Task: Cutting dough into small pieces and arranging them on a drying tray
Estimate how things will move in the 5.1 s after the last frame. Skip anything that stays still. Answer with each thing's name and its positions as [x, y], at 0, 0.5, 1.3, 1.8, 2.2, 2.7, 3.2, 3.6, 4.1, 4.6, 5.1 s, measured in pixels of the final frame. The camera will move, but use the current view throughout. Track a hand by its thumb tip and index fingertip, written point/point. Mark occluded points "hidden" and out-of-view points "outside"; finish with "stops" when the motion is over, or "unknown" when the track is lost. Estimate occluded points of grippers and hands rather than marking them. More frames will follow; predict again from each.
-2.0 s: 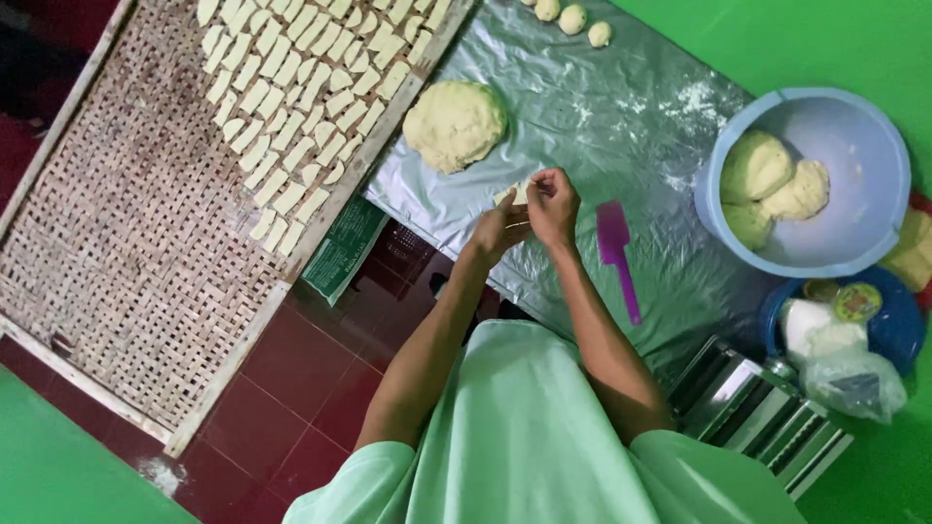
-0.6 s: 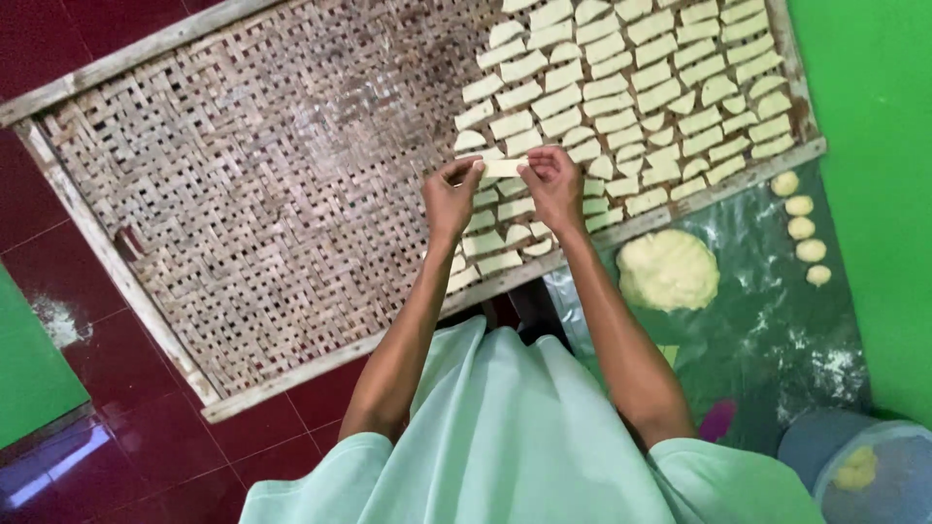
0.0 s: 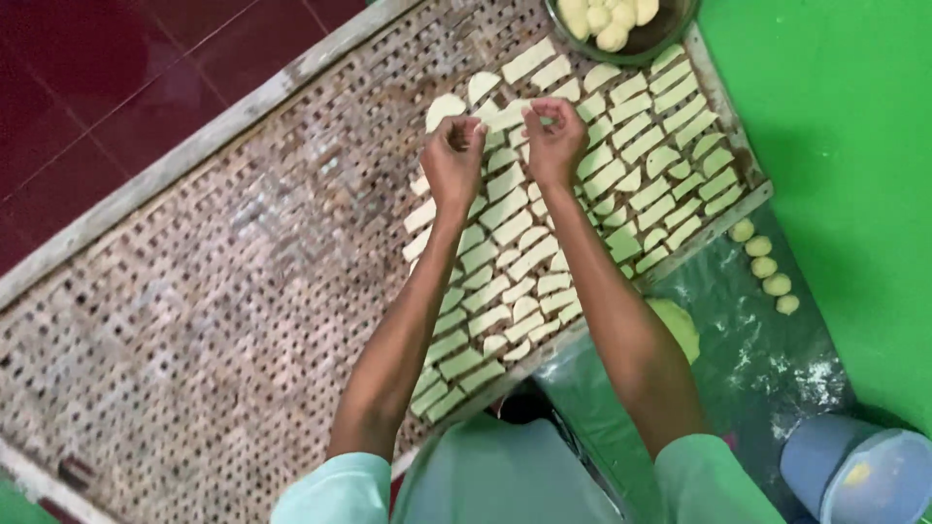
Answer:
pale rectangular dough strip: [505, 116] [506, 38] [505, 45] [487, 49] stops
pale rectangular dough strip: hidden hidden hidden hidden [625, 422] [625, 422] [625, 422] [639, 433] [619, 436] [481, 303] [395, 159]
left hand: [484, 128]/[477, 124] [488, 43]/[481, 32] [484, 43]/[481, 35] [476, 68]/[474, 52] [559, 266]/[557, 262] [616, 432]/[615, 423] [642, 474]/[637, 452] [652, 472]/[651, 455] [650, 459]/[640, 456] [480, 341]/[480, 351] [373, 172]/[361, 158]
right hand: [529, 110]/[534, 102] [528, 20]/[531, 5] [523, 48]/[523, 18] [524, 53]/[526, 19] [571, 274]/[575, 256] [673, 454]/[687, 448] [657, 461]/[660, 457] [681, 449]/[683, 444] [673, 477]/[669, 462] [517, 335]/[512, 317] [415, 152]/[412, 134]

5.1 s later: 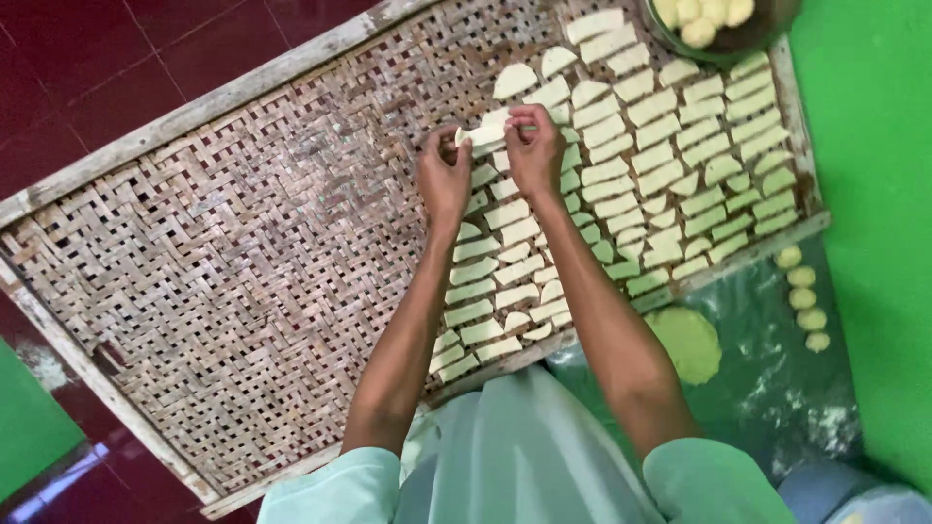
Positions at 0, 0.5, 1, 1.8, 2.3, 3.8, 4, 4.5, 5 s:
pale rectangular dough strip: [484, 134] [469, 112] [464, 140] stops
pale rectangular dough strip: [661, 430] [661, 430] [661, 430] [661, 430] [661, 430] [682, 492] [698, 518] [623, 489] [543, 420]
left hand: [468, 143]/[459, 129] [445, 117]/[439, 107] [444, 137]/[436, 121] [634, 419]/[637, 415] [654, 487]/[654, 477] [645, 499]/[641, 490] [677, 513]/[669, 507] [619, 505]/[611, 476] [536, 443]/[526, 423]
right hand: [510, 131]/[511, 112] [491, 100]/[483, 93] [514, 106]/[514, 90] [664, 423]/[668, 414] [694, 515]/[708, 510] outside outside outside/[651, 515] [560, 425]/[571, 404]

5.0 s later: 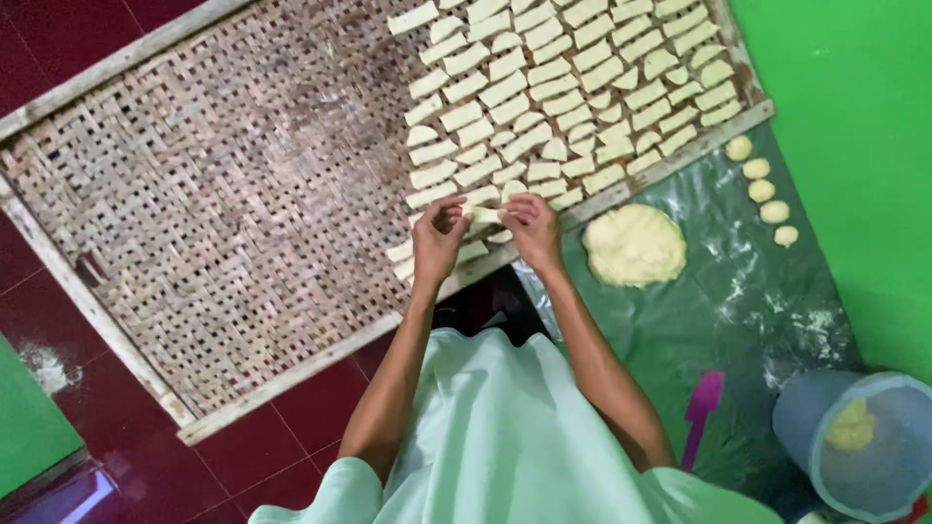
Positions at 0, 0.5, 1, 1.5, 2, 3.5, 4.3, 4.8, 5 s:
pale rectangular dough strip: [485, 215] [422, 113] [411, 63] [408, 59] [402, 52] [427, 31] stops
small dough ball: [786, 236] [786, 236] [786, 236] [786, 236] [786, 236] [786, 236] [777, 233] [759, 256] [725, 265]
left hand: [474, 217]/[464, 199] [387, 91]/[383, 84] [379, 55]/[373, 45] [377, 54]/[373, 42] [369, 53]/[360, 32] [625, 334]/[629, 320] [711, 278]/[734, 245] [712, 286]/[729, 253] [708, 291]/[719, 256]
right hand: [501, 216]/[510, 198] [428, 90]/[433, 75] [406, 30]/[405, 13] [409, 30]/[406, 21] [416, 27]/[413, 20] [653, 323]/[653, 317] [776, 234]/[820, 225] [777, 249]/[785, 257] [745, 259]/[748, 266]

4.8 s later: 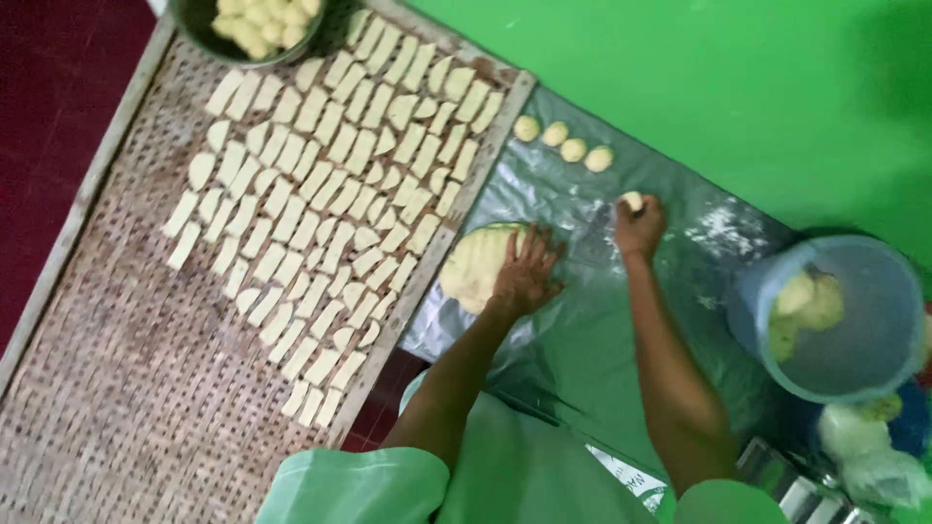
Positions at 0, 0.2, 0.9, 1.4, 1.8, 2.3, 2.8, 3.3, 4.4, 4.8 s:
small dough ball: [632, 202] [598, 237] [560, 350] [562, 421] [550, 439] [540, 463] [521, 449] [525, 444] [523, 450] [522, 455]
left hand: [562, 292]/[558, 250] [561, 298]/[554, 257] [569, 376]/[572, 373] [595, 475]/[581, 499] [591, 499]/[579, 512] outside [537, 519]/[534, 520] [531, 487]/[530, 496] [530, 498]/[523, 502] [536, 505]/[520, 512]
right hand: [622, 201]/[635, 202] [588, 238]/[597, 241] [578, 386]/[572, 368] [565, 494]/[587, 457] outside/[569, 516] outside outside/[518, 517] outside/[506, 505] outside/[504, 511] outside/[524, 509]

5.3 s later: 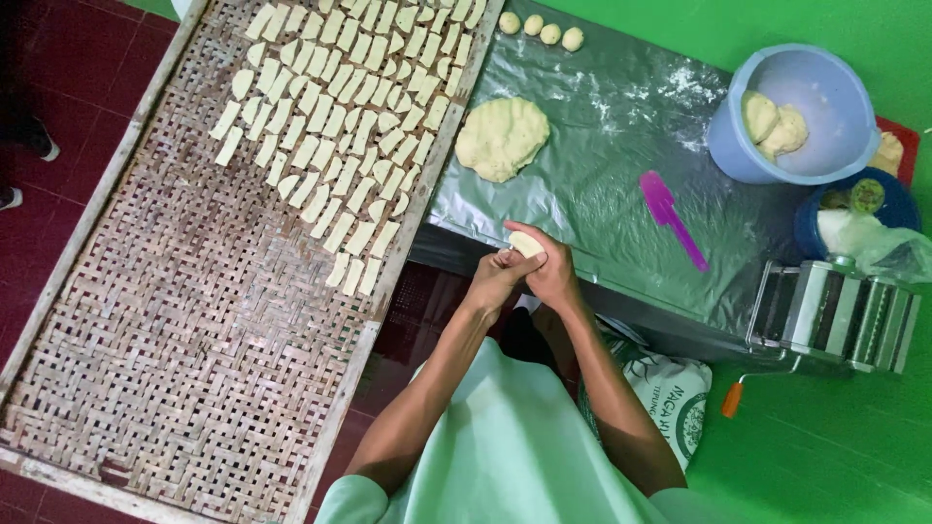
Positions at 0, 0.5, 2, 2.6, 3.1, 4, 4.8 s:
small dough ball: [527, 246] [529, 249] [564, 218] [768, 182] [922, 100] [917, 29] [925, 33]
left hand: [543, 257]/[530, 271] [530, 242]/[526, 249] [560, 221]/[557, 224] [704, 189]/[691, 191] [829, 110]/[810, 121] [843, 68]/[854, 66] [851, 73]/[858, 76]
right hand: [501, 255]/[505, 226] [509, 256]/[509, 220] [563, 238]/[564, 226] [697, 205]/[691, 204] [778, 139]/[771, 142] [808, 88]/[822, 85] [825, 87]/[836, 93]

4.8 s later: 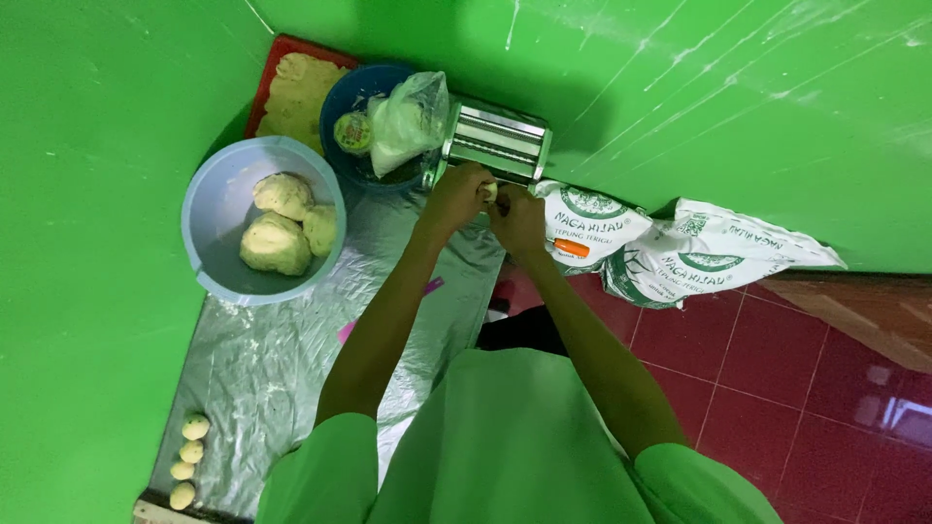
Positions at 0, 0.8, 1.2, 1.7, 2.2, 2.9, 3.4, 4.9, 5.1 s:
small dough ball: [488, 191] [487, 175] [482, 169] [537, 149] [537, 149] [548, 145] [513, 139] [527, 133] [526, 137]
pasta machine crank with orange grip: [571, 247] [571, 260] [575, 268] [631, 243] [694, 162] [624, 229] [591, 254] [614, 193] [603, 226]
left hand: [485, 193]/[489, 184] [483, 178]/[487, 163] [473, 170]/[486, 143] [447, 196]/[459, 191] [498, 158]/[512, 157] [515, 153]/[524, 152] [491, 149]/[496, 148] [506, 163]/[500, 161] [506, 164]/[501, 160]
right hand: [491, 207]/[499, 197] [549, 267]/[555, 251] [551, 265]/[559, 262] [619, 250]/[608, 231] [665, 153]/[677, 122] [603, 228]/[618, 200] [566, 252]/[579, 261] [598, 192]/[611, 198] [583, 223]/[596, 231]

